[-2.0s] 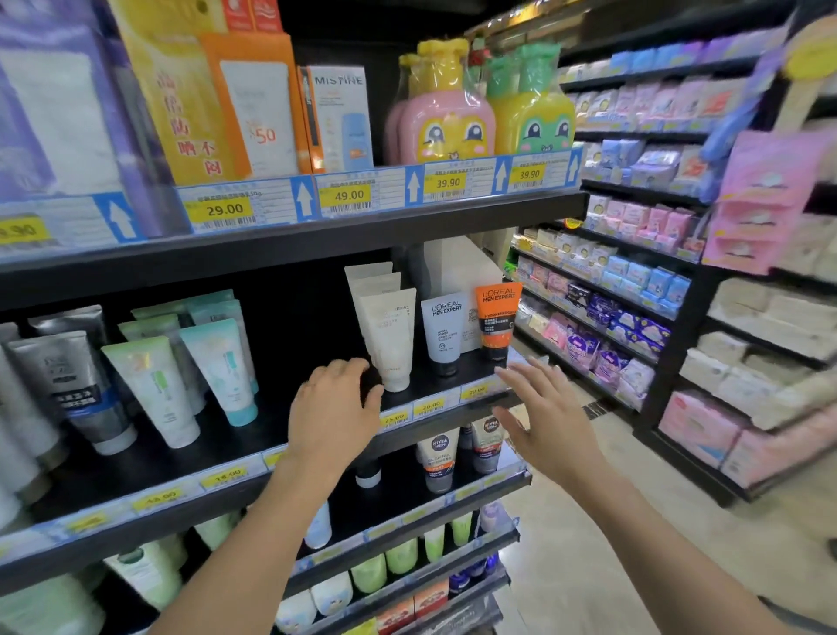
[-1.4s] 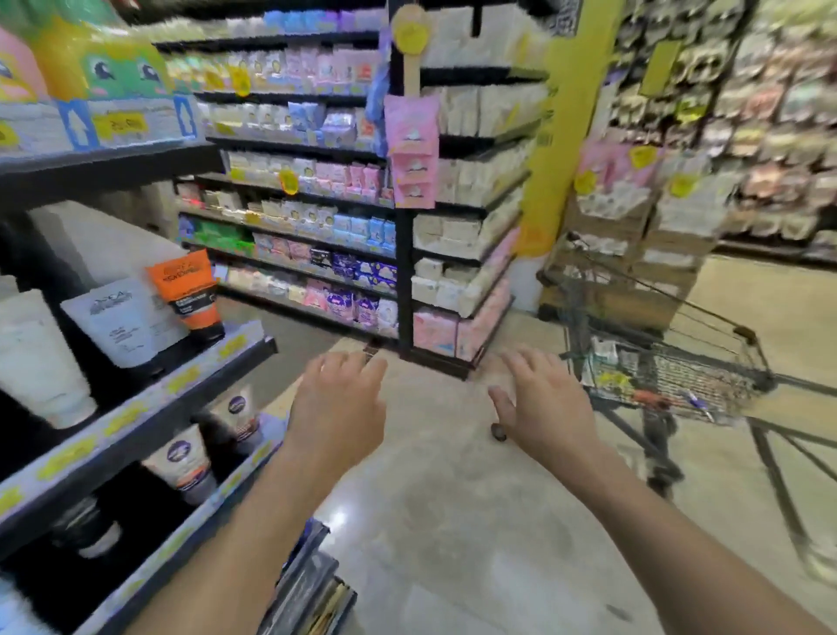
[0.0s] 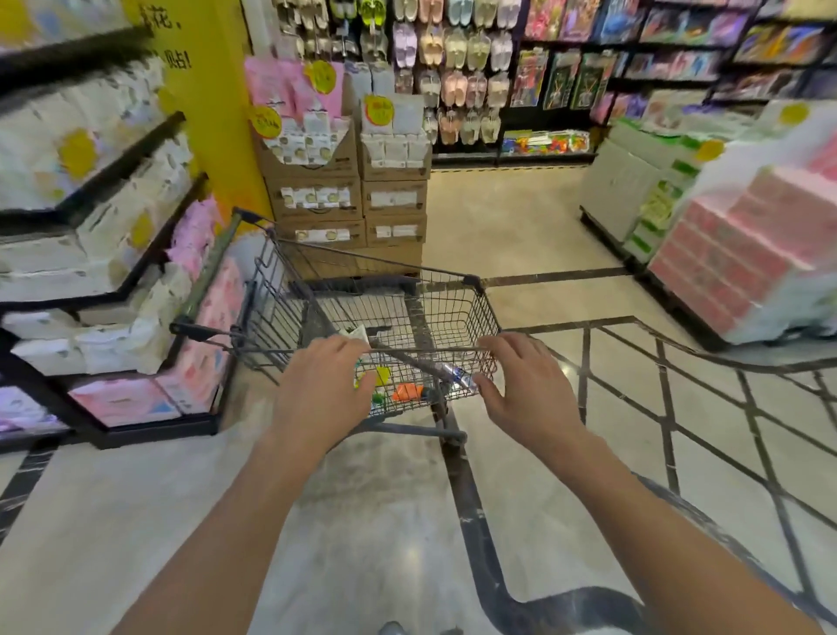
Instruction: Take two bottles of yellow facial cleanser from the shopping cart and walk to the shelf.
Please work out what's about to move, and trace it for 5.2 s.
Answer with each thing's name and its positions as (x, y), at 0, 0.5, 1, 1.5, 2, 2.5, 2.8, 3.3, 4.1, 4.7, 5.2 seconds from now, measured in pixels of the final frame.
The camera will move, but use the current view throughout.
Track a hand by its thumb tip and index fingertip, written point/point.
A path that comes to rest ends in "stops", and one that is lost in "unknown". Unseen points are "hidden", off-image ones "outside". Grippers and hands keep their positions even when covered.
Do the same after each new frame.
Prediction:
yellow cleanser tube with green cap: hidden (362, 383) (362, 383) (362, 383) (364, 381) (364, 381) (356, 343) (328, 260) (164, 269) outside hidden
yellow cleanser tube with green cap: hidden (381, 380) (381, 380) (381, 380) (380, 377) (386, 370) (388, 334) (368, 252) (220, 235) outside hidden
left hand: (374, 366)/(366, 340) (330, 300)/(333, 282) (352, 292)/(350, 286) (358, 368)/(356, 369) (355, 389)/(356, 382) (367, 383)/(357, 387) (363, 341)/(360, 342) (334, 258)/(335, 261) (171, 283)/(159, 270) outside unknown
right hand: (476, 375)/(483, 342) (412, 310)/(417, 294) (397, 295)/(401, 290) (386, 354)/(389, 357) (369, 385)/(384, 384) (380, 374)/(385, 376) (384, 338)/(384, 339) (362, 249)/(361, 254) (211, 240)/(216, 240) outside unknown

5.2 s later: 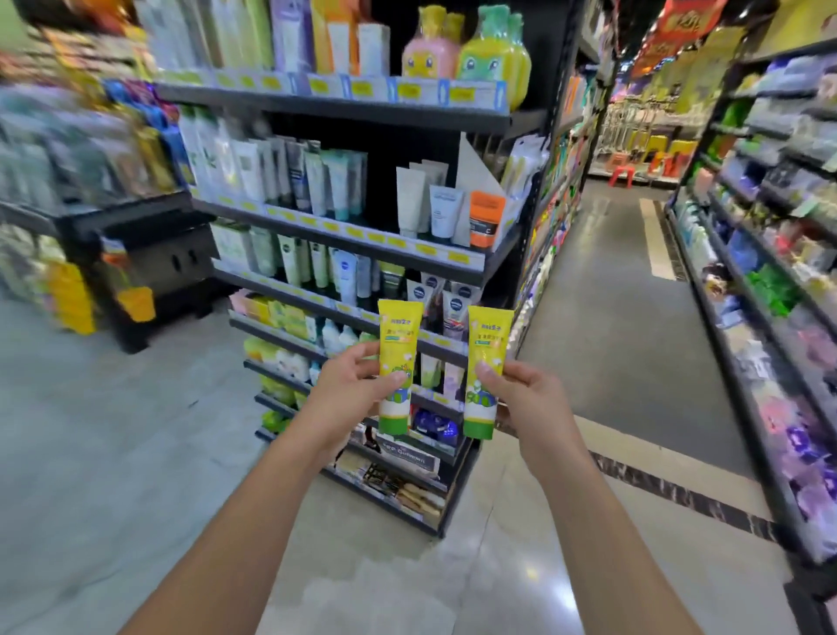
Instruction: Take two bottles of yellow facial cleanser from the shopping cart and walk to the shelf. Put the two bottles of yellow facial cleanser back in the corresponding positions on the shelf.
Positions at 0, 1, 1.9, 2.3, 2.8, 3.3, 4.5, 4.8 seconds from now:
yellow cleanser tube with green cap: (398, 367) (294, 218) (365, 177) (396, 187) (400, 188) (400, 179) stops
yellow cleanser tube with green cap: (485, 372) (351, 248) (376, 205) (388, 214) (389, 214) (388, 211) (398, 195) (399, 197)
left hand: (408, 372)/(397, 345) (305, 228)/(303, 216) (374, 190)/(371, 173) (400, 200)/(401, 184) (401, 206)/(405, 194) (380, 211)/(385, 202) (321, 229)/(316, 222) (321, 229)/(315, 223)
right hand: (468, 359)/(476, 360) (338, 238)/(349, 241) (367, 197)/(372, 194) (378, 204)/(385, 203) (378, 206)/(385, 205) (377, 203)/(385, 201) (386, 199)/(397, 190) (387, 199)/(399, 190)

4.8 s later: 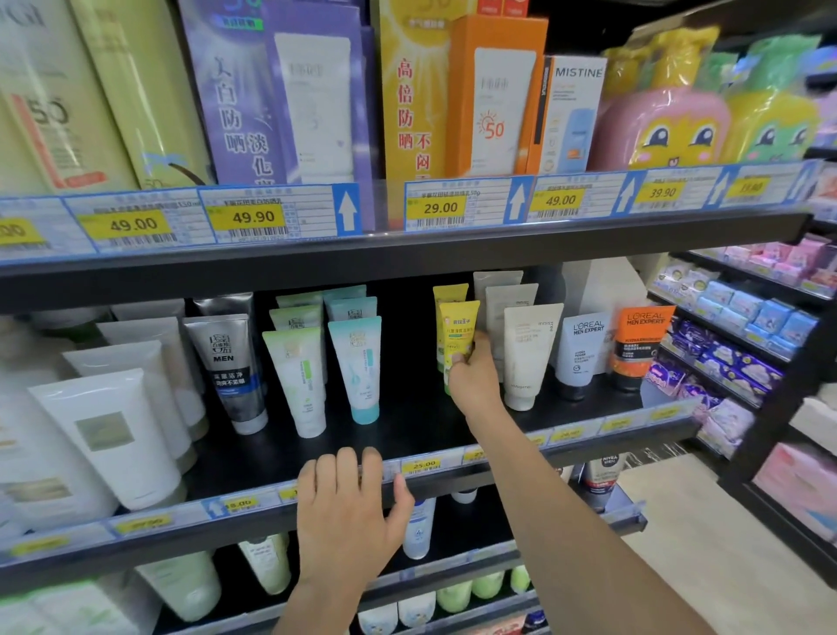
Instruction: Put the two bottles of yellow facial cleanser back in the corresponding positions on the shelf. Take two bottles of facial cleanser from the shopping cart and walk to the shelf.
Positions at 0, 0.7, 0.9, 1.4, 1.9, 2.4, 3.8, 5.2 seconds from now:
left hand: (385, 475)/(355, 465) (392, 484)/(361, 480) (431, 481)/(402, 462) outside outside outside outside outside
right hand: (457, 356)/(460, 331) (496, 411)/(505, 390) (610, 478)/(622, 441) outside unknown

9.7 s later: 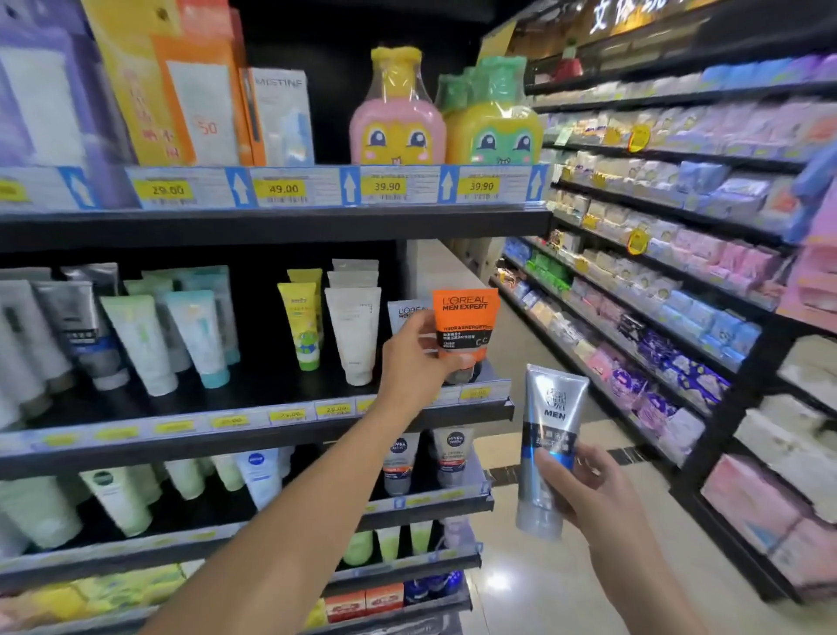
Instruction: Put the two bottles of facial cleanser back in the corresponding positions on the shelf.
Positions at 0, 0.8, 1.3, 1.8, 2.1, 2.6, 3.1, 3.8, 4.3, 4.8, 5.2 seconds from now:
orange L'Oreal cleanser tube: (463, 331) (476, 346) stops
silver and blue men's cleanser tube: (548, 449) (534, 417) (520, 415) (270, 418) (106, 414) (47, 338) (28, 359) (63, 355) (53, 355) stops
left hand: (472, 358)/(453, 322) (487, 380)/(471, 349) (446, 382)/(424, 363) (178, 445)/(160, 413) (62, 464)/(45, 428) (57, 469)/(43, 427) (58, 469)/(40, 431) (61, 470)/(43, 433) (57, 485)/(41, 443) (53, 464)/(52, 421) (228, 455)/(241, 395)
right hand: (537, 457)/(545, 449) (521, 423)/(528, 418) (508, 423)/(514, 413) (269, 423)/(295, 403) (110, 419)/(148, 401) (53, 357)/(86, 334) (38, 378)/(64, 353) (66, 383)/(94, 360) (61, 384)/(96, 372) (147, 419)/(170, 373) (373, 466)/(396, 414)

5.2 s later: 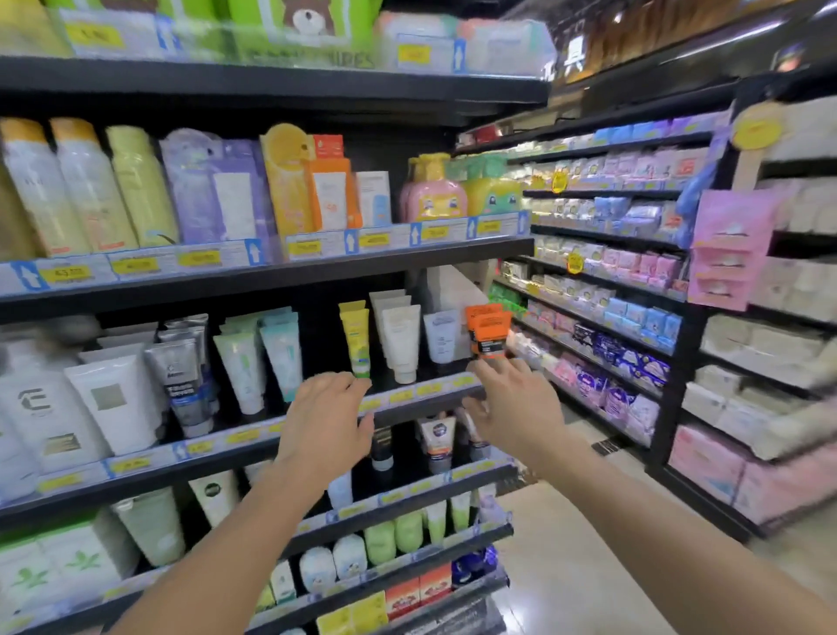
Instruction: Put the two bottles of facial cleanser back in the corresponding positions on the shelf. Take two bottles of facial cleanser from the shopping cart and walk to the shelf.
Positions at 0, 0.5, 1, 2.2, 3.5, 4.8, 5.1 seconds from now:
left hand: (375, 406)/(370, 372) (631, 417)/(617, 389) outside outside outside outside outside
right hand: (468, 397)/(471, 368) (770, 435)/(766, 399) outside outside outside outside outside

